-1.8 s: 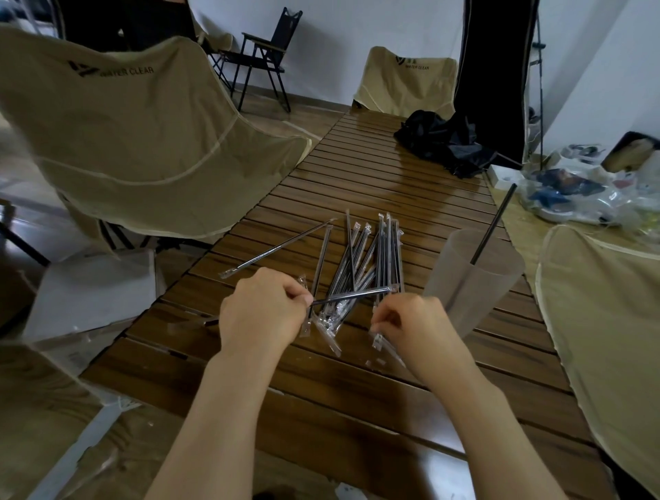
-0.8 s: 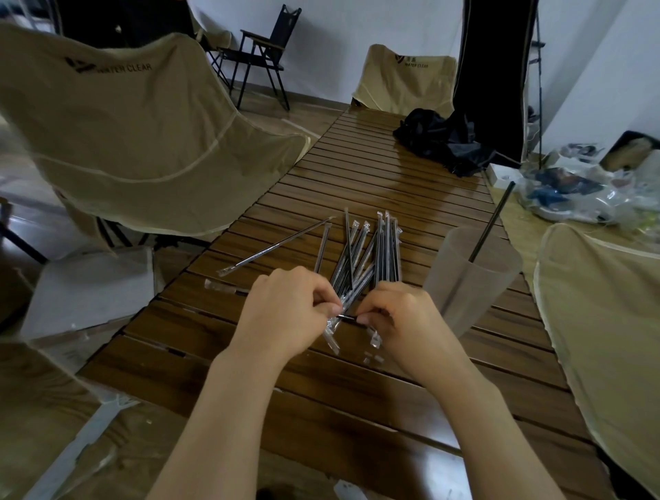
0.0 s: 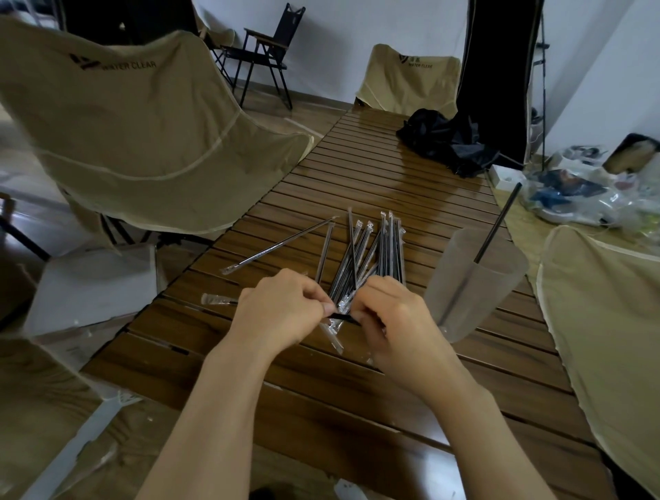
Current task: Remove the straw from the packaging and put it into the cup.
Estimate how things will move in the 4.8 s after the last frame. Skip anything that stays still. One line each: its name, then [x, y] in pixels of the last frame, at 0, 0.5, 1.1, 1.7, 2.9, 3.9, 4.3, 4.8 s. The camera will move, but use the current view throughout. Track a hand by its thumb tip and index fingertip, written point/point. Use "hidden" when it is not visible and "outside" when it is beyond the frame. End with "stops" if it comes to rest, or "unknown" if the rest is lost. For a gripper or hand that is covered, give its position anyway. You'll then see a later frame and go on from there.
black straw: [330, 314] [324, 313] [317, 312] [326, 318] [326, 310] [337, 300] [340, 299] [329, 304]
clear plastic straw wrapper: [273, 306] [260, 317] [257, 317] [266, 311] [267, 306] [275, 313] [276, 310] [263, 295]
left hand: [334, 300]/[333, 307] [323, 300]/[324, 306] [319, 300]/[321, 299] [336, 305]/[337, 306] [336, 292]/[334, 297] [341, 297]/[346, 290] [364, 293]/[361, 290] [340, 301]/[337, 299]
right hand: [358, 310]/[352, 319] [372, 294]/[367, 304] [369, 329]/[374, 332] [361, 320]/[359, 319] [367, 304]/[364, 310] [357, 308]/[356, 306] [360, 309]/[356, 305] [378, 311]/[369, 305]

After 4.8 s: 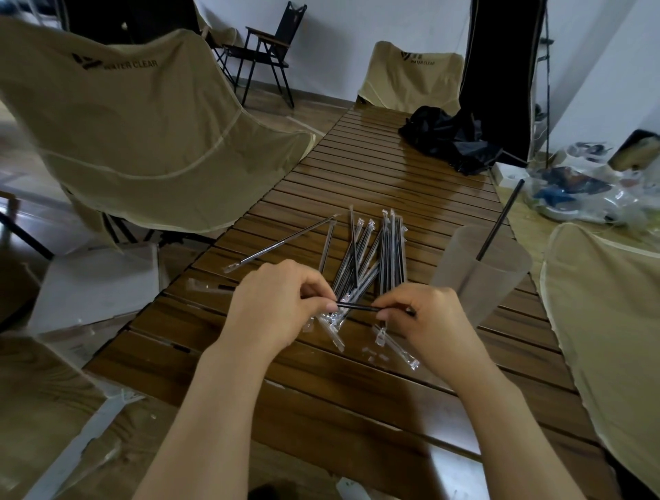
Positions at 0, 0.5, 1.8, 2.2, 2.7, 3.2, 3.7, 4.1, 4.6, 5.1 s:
black straw: [330, 302] [301, 302] [367, 292] [409, 261] [562, 224] [569, 226] [498, 254] [472, 264] stops
black straw: hidden hidden [390, 275] [390, 275] [390, 275] [390, 275] [390, 275] [390, 275] [390, 275] [366, 280]
clear plastic straw wrapper: [263, 293] [234, 287] [246, 287] [279, 296] [303, 308] [320, 317] [321, 313] [325, 315] [325, 321] hidden
left hand: [341, 299]/[338, 297] [304, 289]/[301, 286] [297, 282]/[295, 279] [336, 290]/[333, 285] [355, 310]/[356, 309] [360, 325]/[369, 323] [364, 320]/[369, 320] [341, 310]/[349, 309] [342, 334]/[349, 313] [339, 318]/[347, 293]
right hand: [379, 309]/[370, 303] [377, 334]/[375, 293] [403, 295]/[403, 283] [413, 260]/[402, 255] [565, 213]/[530, 215] [573, 218]/[542, 219] [505, 244]/[498, 248] [401, 271]/[395, 246] [380, 337]/[378, 320] [404, 326]/[404, 310]

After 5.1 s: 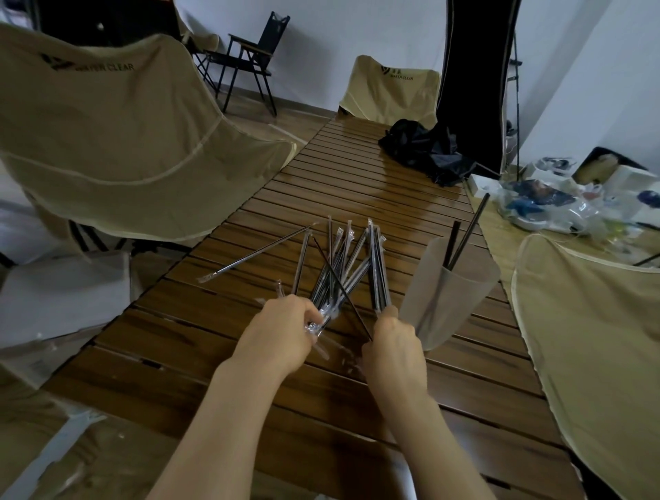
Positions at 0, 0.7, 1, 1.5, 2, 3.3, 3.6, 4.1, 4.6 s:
black straw: [343, 291] [326, 289] [318, 295] [316, 300] [319, 302] [277, 300] [301, 317] [304, 317] [306, 315]
clear plastic straw wrapper: [326, 260] [282, 271] [256, 285] [253, 297] [263, 297] [226, 306] [248, 312] [256, 301] [255, 308]
left hand: [317, 328]/[325, 304] [320, 287]/[322, 247] [319, 287]/[321, 282] [316, 300]/[321, 293] [333, 294]/[337, 292] [298, 283]/[295, 285] [315, 307]/[316, 307] [328, 308]/[328, 310] [323, 303]/[323, 306]
right hand: [381, 336]/[381, 320] [373, 295]/[359, 295] [371, 291]/[357, 298] [362, 298]/[355, 296] [344, 299]/[337, 299] [351, 344]/[352, 350] [351, 314]/[340, 303] [342, 320]/[338, 324] [348, 306]/[343, 317]

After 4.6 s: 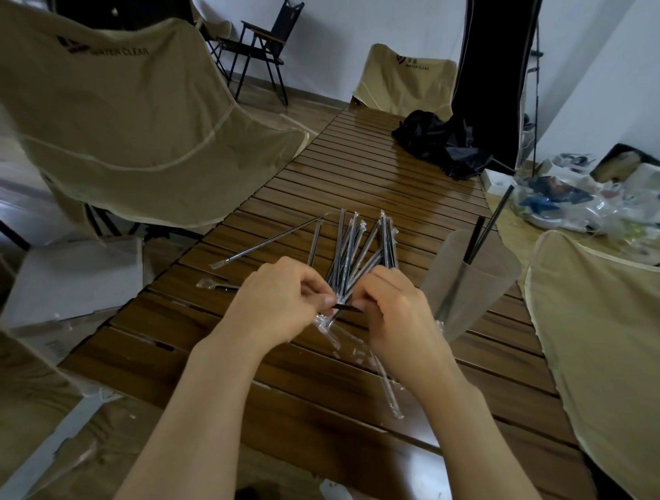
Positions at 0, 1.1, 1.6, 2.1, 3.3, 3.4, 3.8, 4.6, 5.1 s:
clear plastic straw wrapper: [268, 295] [269, 300] [267, 297] [255, 295] [264, 293] [265, 292] [265, 285] [258, 277] [256, 279]
left hand: [336, 293]/[337, 296] [340, 301]/[348, 298] [336, 294]/[344, 293] [321, 291]/[330, 291] [332, 303]/[342, 299] [334, 302]/[344, 300] [332, 305]/[342, 294] [325, 294]/[335, 290] [324, 282]/[331, 287]
right hand: [362, 296]/[357, 307] [351, 306]/[349, 305] [362, 296]/[357, 301] [384, 284]/[378, 289] [364, 308]/[359, 317] [367, 306]/[360, 316] [357, 300]/[350, 305] [355, 307]/[353, 316] [364, 303]/[360, 319]

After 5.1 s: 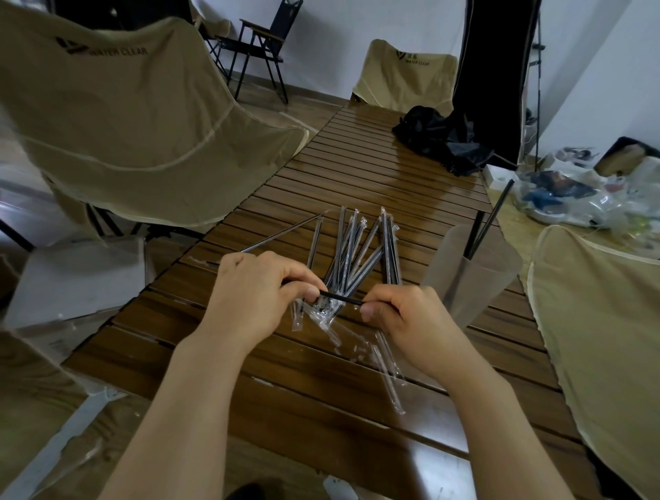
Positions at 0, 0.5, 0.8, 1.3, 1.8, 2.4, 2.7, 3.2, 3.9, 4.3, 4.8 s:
black straw: [313, 292] [312, 295] [310, 298] [315, 293] [314, 297] [312, 296] [312, 300] [316, 304] [306, 304] [313, 308] [317, 309]
clear plastic straw wrapper: [256, 276] [253, 287] [249, 294] [257, 303] [255, 301] [253, 296] [253, 293] [254, 295] [250, 290] [257, 292] [270, 288]
left hand: [324, 279]/[330, 283] [320, 274]/[324, 299] [318, 279]/[315, 309] [325, 276]/[324, 307] [339, 293]/[335, 301] [338, 292]/[337, 295] [335, 300]/[339, 292] [334, 307]/[338, 297] [321, 314]/[329, 301] [334, 315]/[339, 304] [347, 327]/[354, 315]
right hand: [364, 299]/[360, 315] [368, 298]/[364, 313] [355, 300]/[347, 297] [370, 279]/[365, 279] [366, 287]/[360, 287] [363, 291]/[356, 284] [363, 296]/[355, 296] [365, 296]/[360, 296] [341, 308]/[334, 307] [351, 304]/[342, 313] [367, 289]/[362, 292]

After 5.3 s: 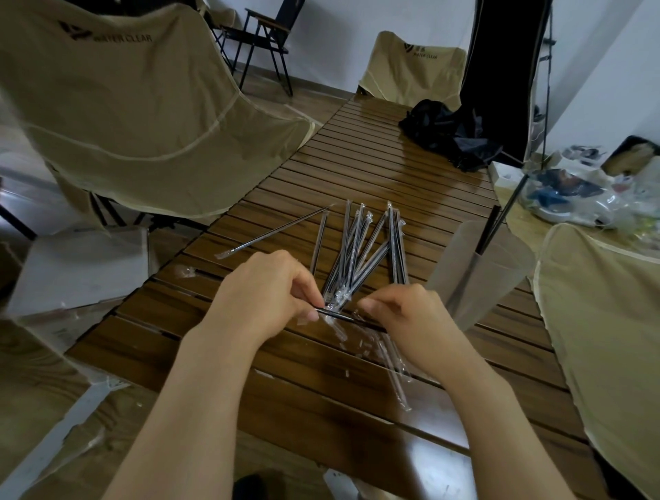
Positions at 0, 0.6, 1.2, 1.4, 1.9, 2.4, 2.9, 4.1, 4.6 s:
black straw: [305, 306] [265, 283] [331, 286] [348, 272] [418, 240] [482, 223] [616, 188] [461, 248] [461, 248]
wrapped black straw: [315, 259] [315, 259] [315, 259] [315, 259] [315, 259] [315, 259] [315, 259] [315, 259] [297, 256]
clear plastic straw wrapper: [245, 290] [209, 273] [253, 285] [259, 284] [281, 296] [291, 307] [301, 318] hidden hidden
left hand: [322, 312]/[328, 301] [281, 274]/[283, 270] [317, 286]/[323, 281] [321, 283]/[324, 276] [342, 286]/[347, 283] unknown
right hand: [361, 298]/[354, 300] [378, 315]/[369, 310] [375, 287]/[362, 289] [394, 259]/[390, 256] [489, 195]/[474, 198] unknown

